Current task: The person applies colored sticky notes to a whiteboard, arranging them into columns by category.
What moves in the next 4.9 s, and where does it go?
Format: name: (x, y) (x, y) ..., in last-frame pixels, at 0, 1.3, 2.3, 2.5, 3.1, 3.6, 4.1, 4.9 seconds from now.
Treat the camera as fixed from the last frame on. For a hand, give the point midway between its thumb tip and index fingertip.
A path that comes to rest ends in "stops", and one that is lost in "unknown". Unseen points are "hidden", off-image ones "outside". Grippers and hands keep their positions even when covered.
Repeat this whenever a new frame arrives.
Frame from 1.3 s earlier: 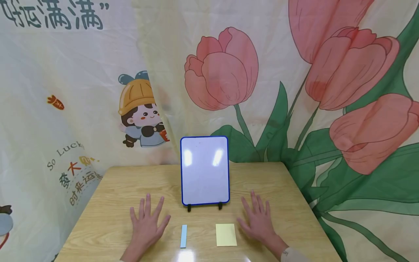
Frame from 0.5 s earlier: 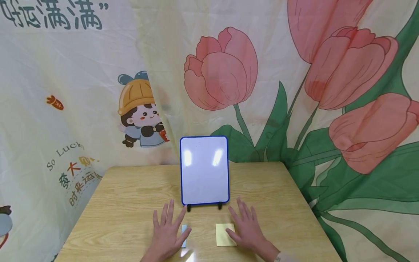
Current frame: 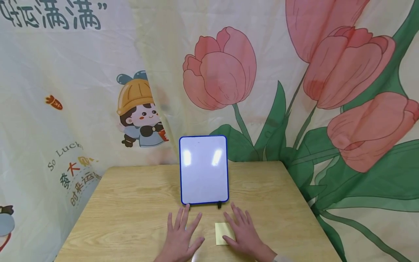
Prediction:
yellow square sticky note: (225, 233) (225, 233) (224, 231) (224, 231) (225, 228) (225, 225) (226, 222) (227, 219)
left hand: (200, 227) (219, 243) (220, 246) (221, 246) (226, 261) outside unknown
right hand: (223, 226) (223, 240) (227, 238) (227, 238) (226, 232) (226, 227) (226, 223) (227, 217)

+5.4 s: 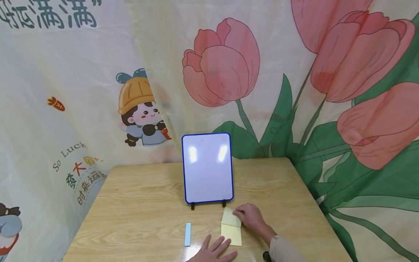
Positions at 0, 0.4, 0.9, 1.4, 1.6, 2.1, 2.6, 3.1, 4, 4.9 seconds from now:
yellow square sticky note: (231, 218) (232, 216) (233, 213) (236, 209) (238, 205) (234, 201) (229, 190) (220, 179) (205, 160) (194, 148)
left hand: outside outside outside outside outside (233, 256) (196, 239) (173, 228) (161, 218) (166, 210)
right hand: (232, 214) (233, 212) (236, 210) (240, 206) (243, 203) (238, 198) (232, 188) (221, 176) (205, 159) (196, 148)

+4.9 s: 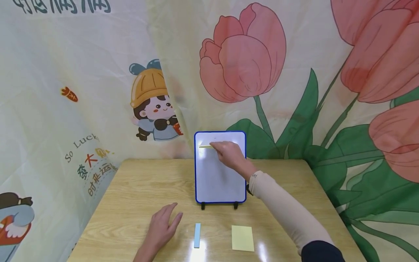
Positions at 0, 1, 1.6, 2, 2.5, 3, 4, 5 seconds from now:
yellow square sticky note: (208, 146) (207, 152) (207, 153) (208, 154) (207, 157) stops
left hand: (177, 210) (184, 164) (194, 146) stops
right hand: (210, 147) (208, 157) (208, 159) (208, 161) (204, 159) (202, 156) (210, 159) (204, 158)

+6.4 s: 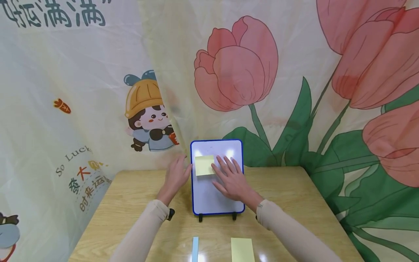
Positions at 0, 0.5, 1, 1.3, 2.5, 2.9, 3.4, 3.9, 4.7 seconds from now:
left hand: (187, 160) (181, 181) (173, 202) (170, 207) (169, 224) (171, 225) (174, 228) (190, 239) (227, 261)
right hand: (211, 174) (224, 183) (243, 194) (248, 198) (249, 212) (246, 217) (240, 227) (236, 249) (237, 257)

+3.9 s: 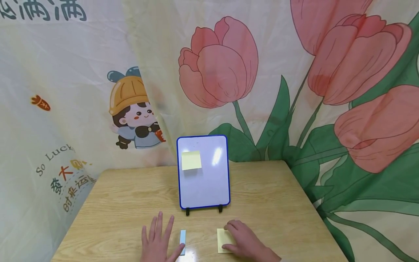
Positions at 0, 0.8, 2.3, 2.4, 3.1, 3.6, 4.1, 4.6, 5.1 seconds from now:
yellow square sticky note: (227, 240) (227, 240) (226, 237) (225, 234) (228, 231) (228, 228) (228, 226) (230, 222) (231, 218)
left hand: (177, 232) (213, 251) outside outside outside stops
right hand: (222, 239) (222, 246) (225, 240) (226, 239) (228, 231) (228, 227) (228, 222) (230, 220) (233, 214)

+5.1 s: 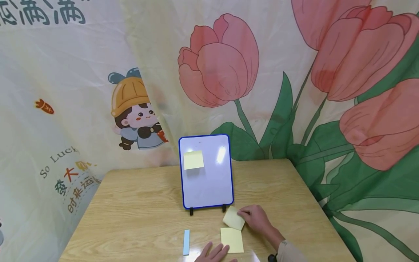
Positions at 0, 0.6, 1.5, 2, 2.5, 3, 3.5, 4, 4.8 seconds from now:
yellow square sticky note: (234, 218) (239, 211) (239, 194) (240, 187) (235, 176) (226, 172) (210, 178) (197, 179) (195, 181)
left hand: outside outside outside (198, 228) (167, 199) (166, 195) (169, 194) (172, 193) (173, 191)
right hand: (236, 214) (244, 210) (245, 196) (245, 187) (242, 179) (233, 175) (216, 180) (204, 181) (199, 184)

